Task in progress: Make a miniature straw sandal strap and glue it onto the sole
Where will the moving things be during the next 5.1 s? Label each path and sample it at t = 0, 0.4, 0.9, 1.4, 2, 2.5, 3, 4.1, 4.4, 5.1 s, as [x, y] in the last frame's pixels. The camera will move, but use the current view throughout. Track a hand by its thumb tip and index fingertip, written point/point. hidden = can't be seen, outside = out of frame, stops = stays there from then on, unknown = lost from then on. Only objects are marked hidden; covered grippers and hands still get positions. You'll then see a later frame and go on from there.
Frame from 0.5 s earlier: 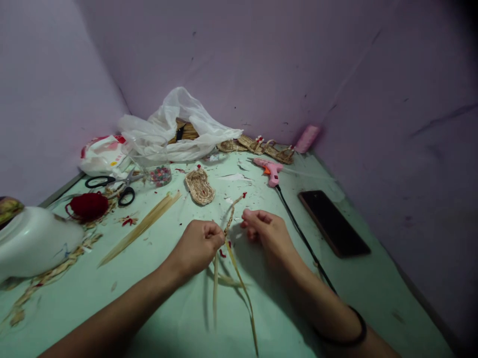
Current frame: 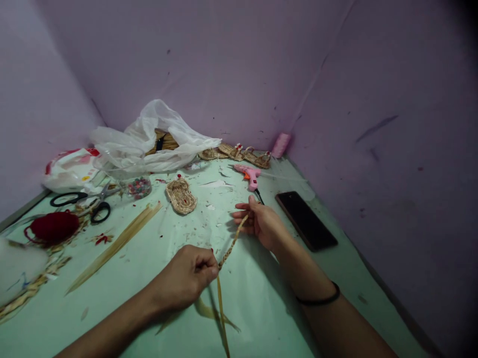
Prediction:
braided straw strap with red tip: [230, 249] [228, 248] [235, 278] [198, 231] [156, 194] [159, 197] [161, 199] [177, 237] [178, 240] [183, 237]
left hand: [217, 273]/[209, 282] [216, 273]/[206, 283] [211, 324]/[206, 328] [186, 252]/[176, 256] [144, 205]/[141, 209] [149, 209]/[145, 213] [152, 212]/[149, 216] [152, 250]/[149, 253] [156, 249]/[155, 256] [164, 245]/[160, 250]
right hand: [247, 200]/[239, 207] [247, 203]/[245, 208] [234, 216]/[233, 222] [242, 201]/[231, 211] [220, 218]/[219, 218] [194, 196]/[190, 197] unknown

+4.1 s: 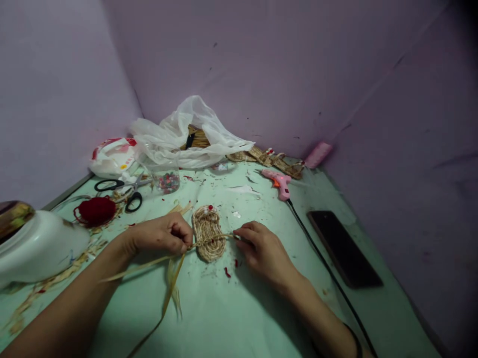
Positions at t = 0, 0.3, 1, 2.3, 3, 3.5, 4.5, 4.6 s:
braided straw strap with red tip: [205, 242] [205, 243] [209, 240] [210, 237] [209, 234] [210, 231] [208, 253] [209, 253]
left hand: [183, 252]/[180, 255] [184, 249]/[183, 256] [191, 246]/[187, 251] [192, 245]/[189, 249] [192, 245]/[187, 248] [192, 245]/[188, 248] [181, 248]/[181, 255] [183, 251]/[184, 258]
right hand: [245, 241]/[234, 234] [241, 243]/[233, 244] [237, 242]/[227, 240] [245, 247]/[238, 239] [236, 241]/[229, 241] [238, 240]/[229, 239] [229, 243]/[230, 254] [230, 239]/[239, 252]

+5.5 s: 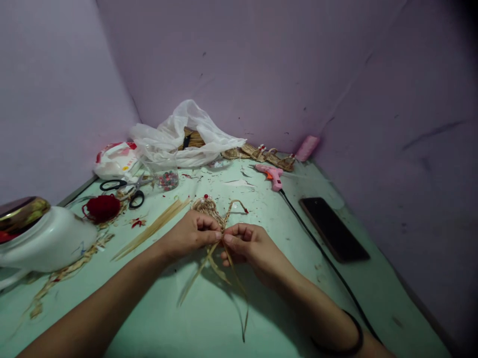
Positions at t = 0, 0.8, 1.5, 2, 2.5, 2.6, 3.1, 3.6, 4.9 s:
left hand: [224, 236]/[217, 243] [221, 236]/[216, 245] [217, 237]/[221, 247] [224, 254]/[226, 260] [221, 241]/[216, 247] [220, 242]/[215, 248] [219, 236]/[214, 242] [223, 233]/[215, 240] [228, 235]/[225, 248]
right hand: [222, 238]/[225, 240] [223, 238]/[227, 241] [223, 235]/[228, 238] [227, 232]/[231, 236] [221, 238]/[224, 243] [221, 239]/[223, 245] [224, 251]/[221, 260] [230, 228]/[228, 232] [220, 238]/[224, 244]

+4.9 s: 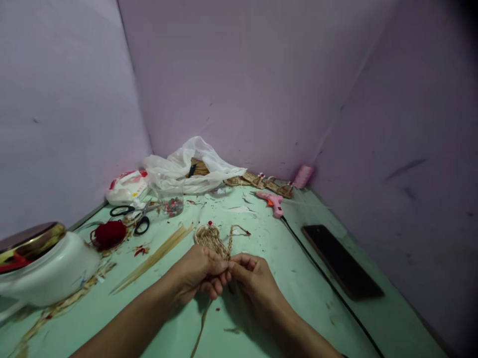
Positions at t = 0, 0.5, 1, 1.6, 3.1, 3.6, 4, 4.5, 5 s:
braided straw strap with red tip: [230, 242] [231, 241] [234, 244] [231, 244] [226, 274] [241, 251] [238, 254] [246, 253] [248, 249]
left hand: [232, 264]/[229, 278] [234, 262]/[227, 275] [232, 268]/[225, 279] [228, 267]/[227, 273] [232, 276]/[221, 278] [221, 253]/[214, 256] [223, 256]/[216, 259] [237, 265]/[233, 271] [233, 265]/[228, 278]
right hand: [224, 267]/[228, 274] [227, 264]/[230, 274] [230, 273]/[228, 274] [234, 268]/[233, 276] [235, 277]/[230, 278] unknown

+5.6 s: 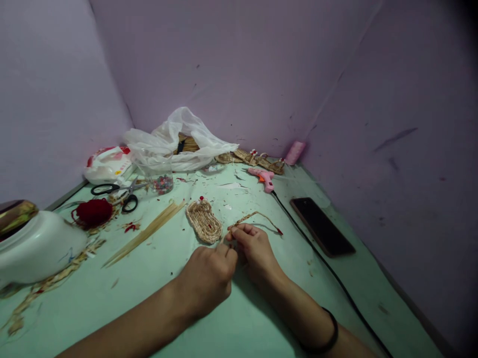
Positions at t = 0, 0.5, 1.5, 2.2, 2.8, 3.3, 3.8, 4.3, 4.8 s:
braided straw strap with red tip: [240, 220] [233, 218] [223, 217] [234, 220] [234, 220] [232, 221] [225, 222] stops
left hand: [229, 263]/[234, 269] [225, 246]/[224, 252] [218, 238]/[210, 240] [224, 245]/[223, 251] [223, 244]/[225, 254] [222, 234]/[222, 227] [222, 247]/[223, 256] [216, 251]/[216, 255] [217, 243]/[215, 248]
right hand: [230, 229]/[231, 235] [222, 240]/[224, 245] [224, 256]/[217, 261] [226, 244]/[230, 251] [225, 238]/[229, 241] [224, 239]/[228, 242] [219, 246]/[223, 249] [224, 246]/[222, 251] [221, 259]/[213, 263]

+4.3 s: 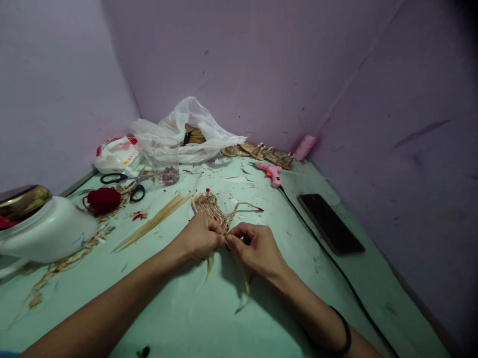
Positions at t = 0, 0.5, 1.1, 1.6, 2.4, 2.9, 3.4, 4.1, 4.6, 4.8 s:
braided straw strap with red tip: [232, 214] [231, 213] [222, 250] [230, 216] [231, 250] [231, 222] [231, 212] [228, 221] [227, 218] [227, 223]
left hand: [222, 243]/[221, 246] [223, 235]/[221, 239] [217, 254]/[213, 261] [199, 193]/[201, 194] [224, 253]/[226, 261] [237, 229]/[233, 232] [233, 231]/[237, 235] [227, 225]/[233, 222] [224, 221]/[227, 223] [225, 230]/[231, 230]
right hand: [230, 238]/[228, 243] [226, 250]/[219, 254] [220, 256]/[224, 266] [240, 222]/[242, 227] [228, 263]/[233, 266] [236, 228]/[235, 235] [240, 220]/[239, 227] [230, 233]/[228, 228] [232, 230]/[232, 230] [231, 233]/[233, 231]

